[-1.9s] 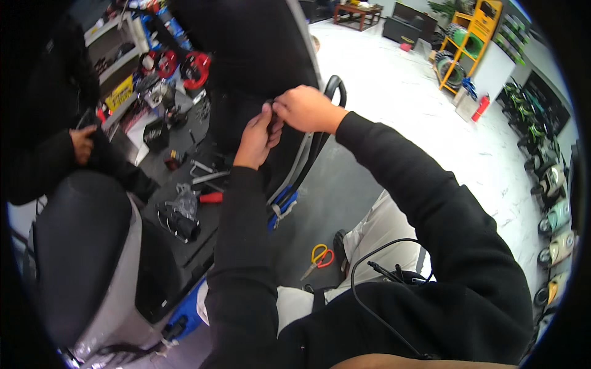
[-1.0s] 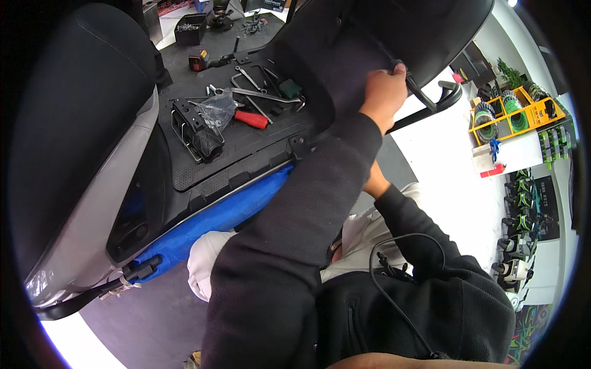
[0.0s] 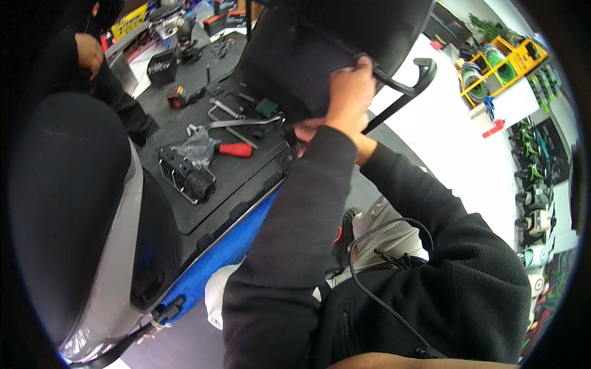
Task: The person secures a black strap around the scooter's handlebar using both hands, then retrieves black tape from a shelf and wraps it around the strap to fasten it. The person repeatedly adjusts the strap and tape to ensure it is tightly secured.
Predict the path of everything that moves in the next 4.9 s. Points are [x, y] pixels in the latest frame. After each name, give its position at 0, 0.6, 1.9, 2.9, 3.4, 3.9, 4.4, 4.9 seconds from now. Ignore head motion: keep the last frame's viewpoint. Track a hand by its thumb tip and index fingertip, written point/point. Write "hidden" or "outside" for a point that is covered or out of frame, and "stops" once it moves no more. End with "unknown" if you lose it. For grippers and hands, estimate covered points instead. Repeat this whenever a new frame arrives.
black plastic clamp mount: [363, 60] [357, 62] [360, 67] [346, 58] [349, 57] [344, 60] stops
black ribbed rubber strap: [290, 137] [387, 54] [374, 74] [360, 64] [362, 65] [355, 63] [354, 58] [351, 61]
left hand: [369, 56]/[372, 74] [355, 60]/[356, 73] [346, 58]/[345, 68] [336, 46]/[336, 71] [337, 46]/[340, 62] [337, 48]/[345, 67] [341, 48]/[347, 74] [336, 54]/[352, 71]
right hand: [304, 131]/[295, 132] [383, 56]/[381, 48] [360, 73]/[362, 56] [352, 76]/[362, 43] [359, 66]/[368, 43] [371, 54]/[360, 42] [365, 61]/[350, 53] [362, 59]/[346, 56]

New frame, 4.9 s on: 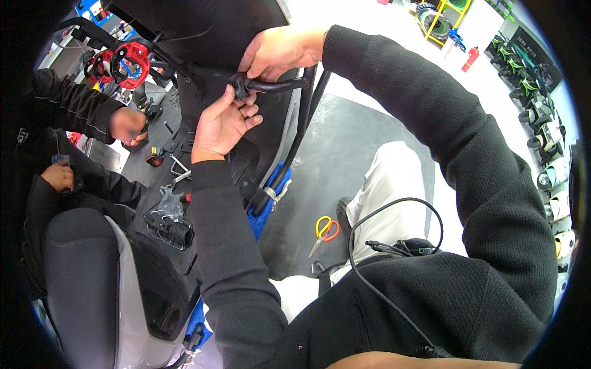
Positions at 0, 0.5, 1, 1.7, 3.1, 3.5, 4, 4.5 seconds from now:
black plastic clamp mount: [238, 87] [236, 85] [236, 85] [238, 84] [257, 70] [254, 74] [243, 80] [232, 87]
black clamp half with bolt: [163, 137] [163, 137] [163, 137] [163, 137] [145, 112] [150, 114] [204, 103] [273, 122]
left hand: [225, 84]/[249, 89] [223, 88]/[238, 89] [225, 85]/[240, 90] [223, 82]/[239, 87] [238, 71]/[255, 71] [240, 75]/[258, 77] [216, 91]/[243, 82] [212, 86]/[235, 86]
right hand: [249, 75]/[241, 76] [250, 78]/[241, 78] [248, 77]/[237, 76] [252, 75]/[237, 72] [143, 111]/[152, 100] [144, 114]/[152, 120] [196, 101]/[194, 104] [277, 122]/[267, 116]

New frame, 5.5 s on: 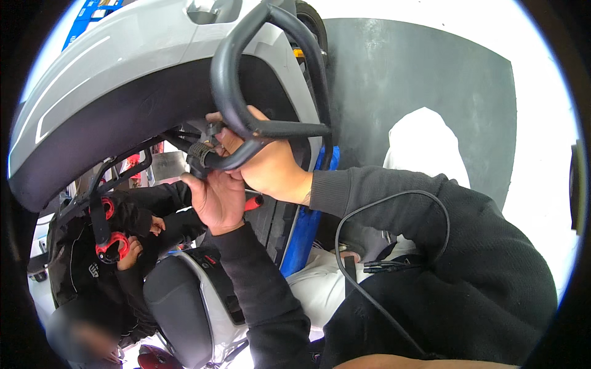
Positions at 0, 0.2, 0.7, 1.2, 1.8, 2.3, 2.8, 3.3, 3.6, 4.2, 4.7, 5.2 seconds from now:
black plastic clamp mount: [197, 164] [192, 172] [185, 181] [191, 165] [188, 157] [192, 152] hidden hidden hidden [206, 150] [206, 143] [207, 144]
black ribbed rubber strap: [200, 152] [196, 160] [196, 154] [197, 148] [200, 143] hidden hidden hidden hidden hidden [206, 131] [210, 131]
black clamp half with bolt: [214, 137] [212, 150] [207, 150] hidden hidden hidden hidden hidden hidden hidden hidden [209, 113]
left hand: [176, 181]/[196, 144] [170, 191]/[190, 149] [163, 200]/[185, 149] [167, 188]/[190, 147] [174, 171]/[202, 144] [169, 168]/[193, 137] [173, 162]/[192, 142] [178, 160]/[192, 143] [179, 154]/[195, 140] [181, 152]/[194, 141] [186, 148]/[199, 135] [187, 156]/[209, 131]
right hand: [219, 139]/[211, 123] [221, 156]/[209, 133] [222, 161]/[210, 135] [220, 156]/[211, 134] [223, 150]/[208, 135] [217, 140]/[209, 121] [214, 143]/[198, 132] [212, 134]/[205, 120] [212, 131]/[206, 115] [210, 135]/[202, 113] [216, 135]/[207, 117] [229, 144]/[217, 120]

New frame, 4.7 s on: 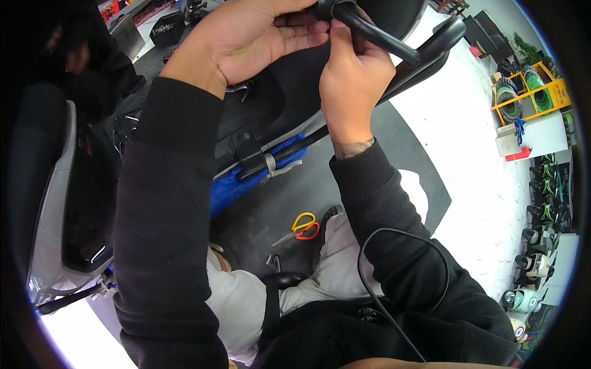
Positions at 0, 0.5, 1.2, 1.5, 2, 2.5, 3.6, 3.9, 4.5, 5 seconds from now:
black plastic clamp mount: [323, 9] [309, 12] outside outside [283, 4] [272, 52] hidden hidden hidden hidden
black ribbed rubber strap: [342, 6] [325, 12] [321, 5] [321, 6] [315, 7] [313, 10] [318, 8] [319, 6] [319, 12] [320, 12]
left hand: outside outside/[317, 10] outside outside/[285, 2] outside/[290, 9] [267, 34]/[284, 40] [319, 11]/[309, 7] [314, 14]/outside [304, 24]/outside [306, 22]/outside
right hand: [344, 18]/[348, 6] [323, 35]/[336, 15] [312, 38]/[325, 12] [314, 35]/[323, 11] [311, 39]/[324, 14] [315, 38]/[326, 14] [361, 15]/[338, 8] [354, 15]/[335, 7] [344, 18]/[334, 8] [332, 32]/[332, 4]

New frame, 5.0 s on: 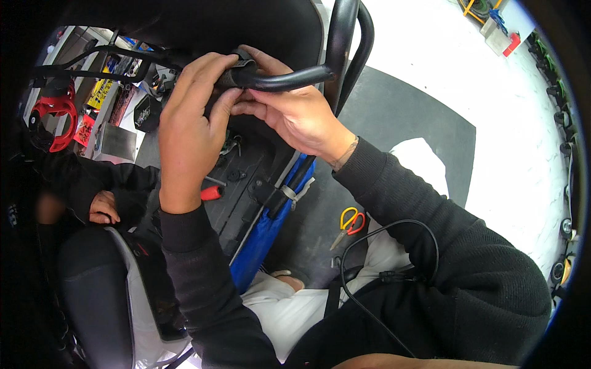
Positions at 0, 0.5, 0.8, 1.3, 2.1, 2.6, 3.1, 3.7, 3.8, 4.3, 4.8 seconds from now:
black ribbed rubber strap: [236, 74] [237, 74] [253, 79] hidden hidden [260, 131] [315, 234] hidden hidden hidden hidden
black clamp half with bolt: [244, 57] [249, 95] [267, 130] [336, 197] hidden hidden hidden hidden hidden hidden hidden
left hand: [231, 92]/[234, 59] [230, 88]/[233, 58] [246, 94]/[250, 62] [251, 86]/[255, 52] [259, 77]/[270, 67] [255, 154]/[255, 137] [301, 243]/[301, 237] [365, 206]/[360, 199] [371, 212]/[367, 204] [404, 193]/[391, 193] [413, 53]/[402, 65]
right hand: [255, 87]/[243, 52] [258, 86]/[241, 78] [276, 131]/[262, 123] [341, 201]/[336, 198] [329, 210]/[331, 207] [314, 207]/[317, 205] [323, 212]/[329, 206] [383, 228]/[385, 217] [382, 222]/[382, 214] [438, 170]/[432, 175] [531, 169]/[528, 185]

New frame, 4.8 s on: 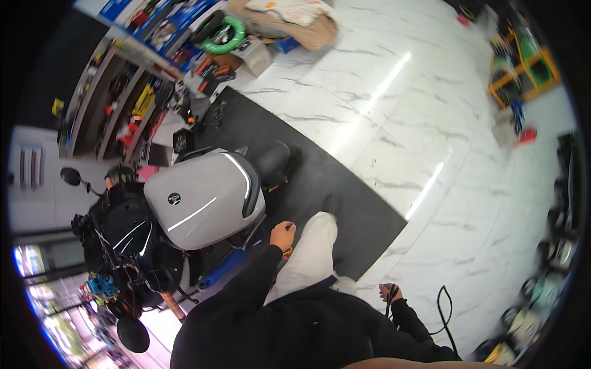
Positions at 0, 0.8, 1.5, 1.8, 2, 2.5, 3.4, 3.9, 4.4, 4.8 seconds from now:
left hand: [294, 226]/[292, 225] [271, 152]/[270, 156] [205, 144]/[210, 147] [194, 156]/[200, 161] [191, 156]/[194, 163] [117, 151]/[118, 154] [89, 90]/[89, 95] stops
right hand: [380, 284]/[379, 290] [363, 73]/[367, 74] [241, 51]/[248, 50] [161, 65]/[166, 63] [134, 60]/[138, 59] [107, 51]/[111, 51] [108, 48]/[111, 48] unknown

